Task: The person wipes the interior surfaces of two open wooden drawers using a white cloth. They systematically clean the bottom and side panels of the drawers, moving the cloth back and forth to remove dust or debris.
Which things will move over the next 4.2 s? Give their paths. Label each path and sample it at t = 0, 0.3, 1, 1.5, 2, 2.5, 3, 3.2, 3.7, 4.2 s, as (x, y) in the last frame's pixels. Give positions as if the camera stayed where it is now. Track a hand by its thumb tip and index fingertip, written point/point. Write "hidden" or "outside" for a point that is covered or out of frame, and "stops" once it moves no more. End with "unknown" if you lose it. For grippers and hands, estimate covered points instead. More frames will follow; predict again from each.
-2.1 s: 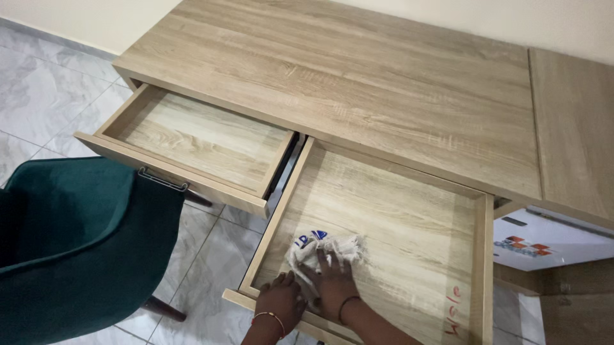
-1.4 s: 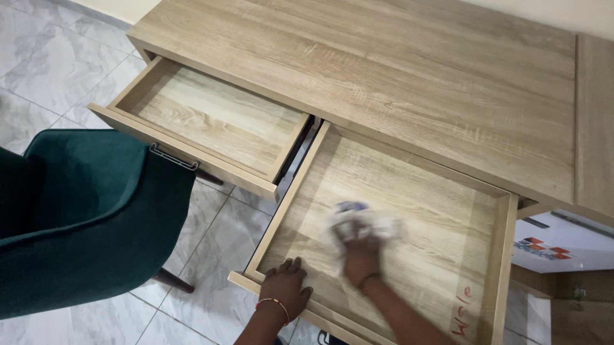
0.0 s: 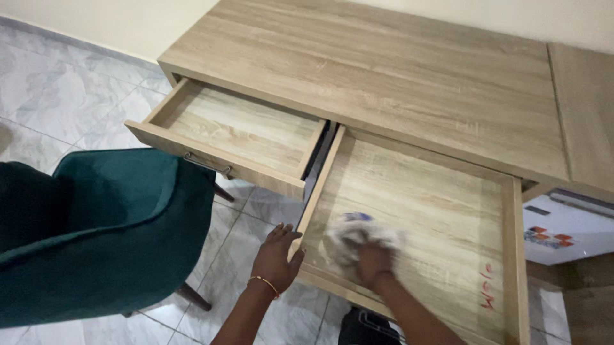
white cloth with blue print: (361, 241) (436, 240) (318, 187) (328, 166) (319, 190) (324, 158) (312, 194) (301, 223) (336, 149) (302, 228)
left hand: (301, 252)/(298, 233) (289, 234)/(279, 209) (294, 234)/(289, 220) (303, 244)/(297, 225) (291, 223)/(297, 213) (274, 208)/(283, 198) (258, 189)/(269, 180) (252, 174)/(263, 166) (249, 158)/(261, 150) (288, 187)/(294, 185)
right hand: (350, 264)/(346, 240) (408, 254)/(420, 231) (324, 211)/(328, 187) (330, 186)/(328, 163) (321, 208)/(323, 188) (322, 174)/(322, 153) (306, 218)/(310, 191) (295, 243)/(299, 218) (335, 162)/(337, 143) (289, 249)/(298, 225)

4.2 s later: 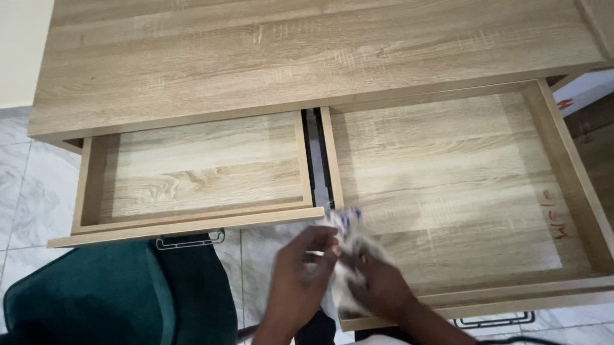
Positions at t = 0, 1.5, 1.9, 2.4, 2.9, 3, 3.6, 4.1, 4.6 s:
white cloth with blue print: (349, 249) (347, 218) (341, 197) (341, 172) (346, 214) (340, 185) (351, 231) (344, 177) (338, 168)
left hand: (337, 249)/(336, 234) (354, 277)/(355, 271) (355, 282)/(344, 252) (352, 292)/(346, 269) (354, 283)/(344, 251) (354, 283)/(343, 255) (350, 295)/(348, 277) (341, 284)/(336, 263) (335, 292)/(329, 270)
right hand: (350, 282)/(343, 248) (349, 244)/(343, 210) (344, 217)/(342, 187) (339, 195)/(340, 165) (350, 241)/(351, 208) (343, 204)/(345, 175) (350, 263)/(346, 225) (342, 202)/(339, 171) (335, 191)/(334, 162)

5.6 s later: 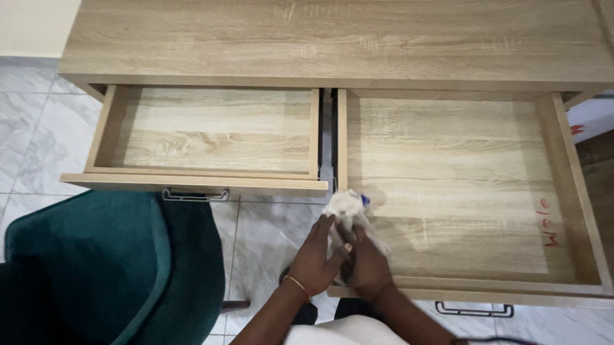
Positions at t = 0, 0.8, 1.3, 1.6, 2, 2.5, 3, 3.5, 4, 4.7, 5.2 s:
white cloth with blue print: (348, 218) (331, 123) (335, 180) (335, 164) (336, 120) (346, 232) (376, 202) (371, 156) (363, 163) (517, 222) (368, 229)
left hand: (347, 249)/(331, 215) (347, 262)/(337, 229) (344, 264)/(337, 249) (346, 267)/(340, 251) (342, 271)/(337, 257) (330, 258)/(329, 258) (331, 228)/(338, 219) (350, 225)/(346, 204) (344, 224)/(344, 205) (343, 226)/(341, 207) (342, 219)/(340, 214)
right hand: (341, 255)/(343, 221) (333, 144)/(328, 120) (334, 210)/(332, 181) (335, 192)/(332, 166) (330, 140)/(331, 114) (344, 274)/(336, 236) (384, 226)/(382, 208) (362, 184)/(348, 157) (346, 197)/(338, 169) (470, 221)/(493, 204) (351, 265)/(342, 251)

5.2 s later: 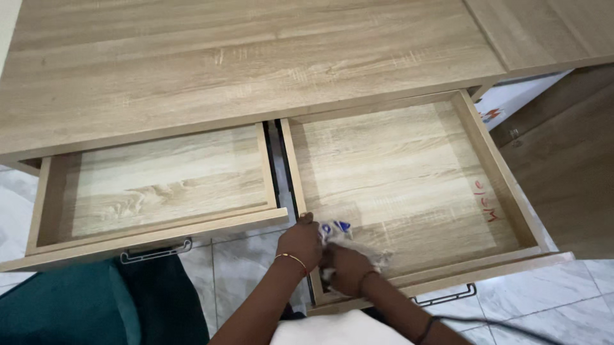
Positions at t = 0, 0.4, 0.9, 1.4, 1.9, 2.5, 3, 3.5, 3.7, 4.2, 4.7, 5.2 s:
white cloth with blue print: (342, 241) (396, 206) (348, 151) (364, 138) (375, 134) (349, 172) (285, 155) (295, 182) (284, 145) (310, 218) (289, 163) (300, 180)
left hand: (316, 238)/(313, 234) (317, 228)/(311, 223) (304, 214)/(299, 189) (303, 213)/(300, 189) (305, 210)/(298, 188) (312, 210)/(300, 183) (300, 226)/(292, 206) (301, 222)/(295, 203) (299, 223)/(294, 202) (303, 224)/(296, 209) (310, 223)/(293, 199) (311, 220)/(295, 194)
right hand: (334, 281)/(323, 269) (391, 230)/(387, 215) (345, 186)/(337, 161) (351, 161)/(347, 138) (358, 155)/(355, 129) (357, 190)/(346, 174) (296, 184)/(279, 161) (310, 214)/(296, 191) (300, 167)/(282, 151) (321, 264)/(304, 235) (307, 191)/(287, 172) (314, 223)/(301, 185)

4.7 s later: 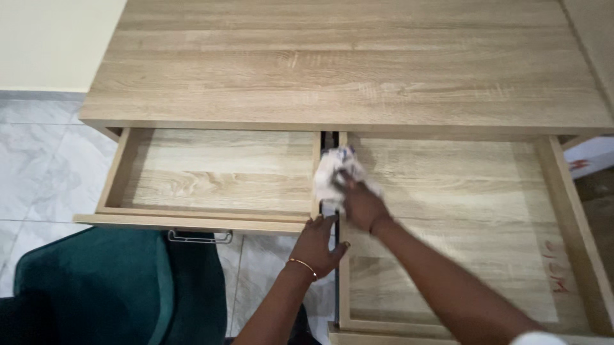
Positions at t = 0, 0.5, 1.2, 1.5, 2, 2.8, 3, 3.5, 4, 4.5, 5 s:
white cloth with blue print: (338, 174) (345, 196) (362, 164) (374, 174) (443, 220) (396, 169) (509, 186) (438, 256) (386, 269) (365, 273) (389, 282)
left hand: (346, 244)/(334, 215) (348, 243)/(338, 211) (355, 250)/(342, 217) (344, 254)/(339, 218) (349, 250)/(342, 220) (354, 245)/(340, 233) (353, 246)/(341, 234) (354, 249)/(343, 233) (341, 260)/(338, 254) (342, 285)/(341, 255) (357, 282)/(353, 251)
right hand: (349, 208)/(334, 183) (350, 244)/(345, 201) (358, 178)/(364, 151) (354, 201)/(350, 172) (427, 249)/(431, 224) (394, 190)/(381, 171) (487, 207)/(489, 181) (431, 291)/(428, 256) (395, 283)/(382, 260) (410, 291)/(394, 254) (452, 278)/(439, 237)

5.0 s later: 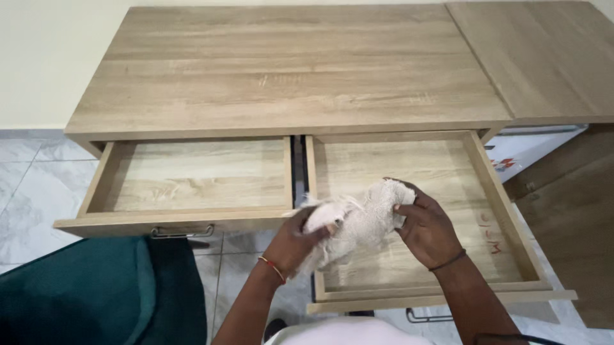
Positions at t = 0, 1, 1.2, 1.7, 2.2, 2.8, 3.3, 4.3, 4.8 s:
white cloth with blue print: (355, 222) (388, 235) (379, 234) (402, 211) (365, 241) (434, 191) (342, 247) (329, 166) (338, 253)
left hand: (330, 224)/(326, 208) (370, 238)/(364, 224) (353, 266)/(345, 245) (362, 271)/(351, 252) (356, 259)/(351, 251) (355, 283)/(342, 257) (334, 266)/(324, 232) (327, 245)/(319, 240) (325, 246)/(317, 240)
right hand: (398, 207)/(385, 183) (405, 223)/(400, 194) (381, 250)/(372, 221) (413, 206)/(408, 179) (373, 240)/(366, 219) (424, 199)/(438, 176) (344, 259)/(332, 235) (331, 185)/(316, 164) (338, 273)/(322, 261)

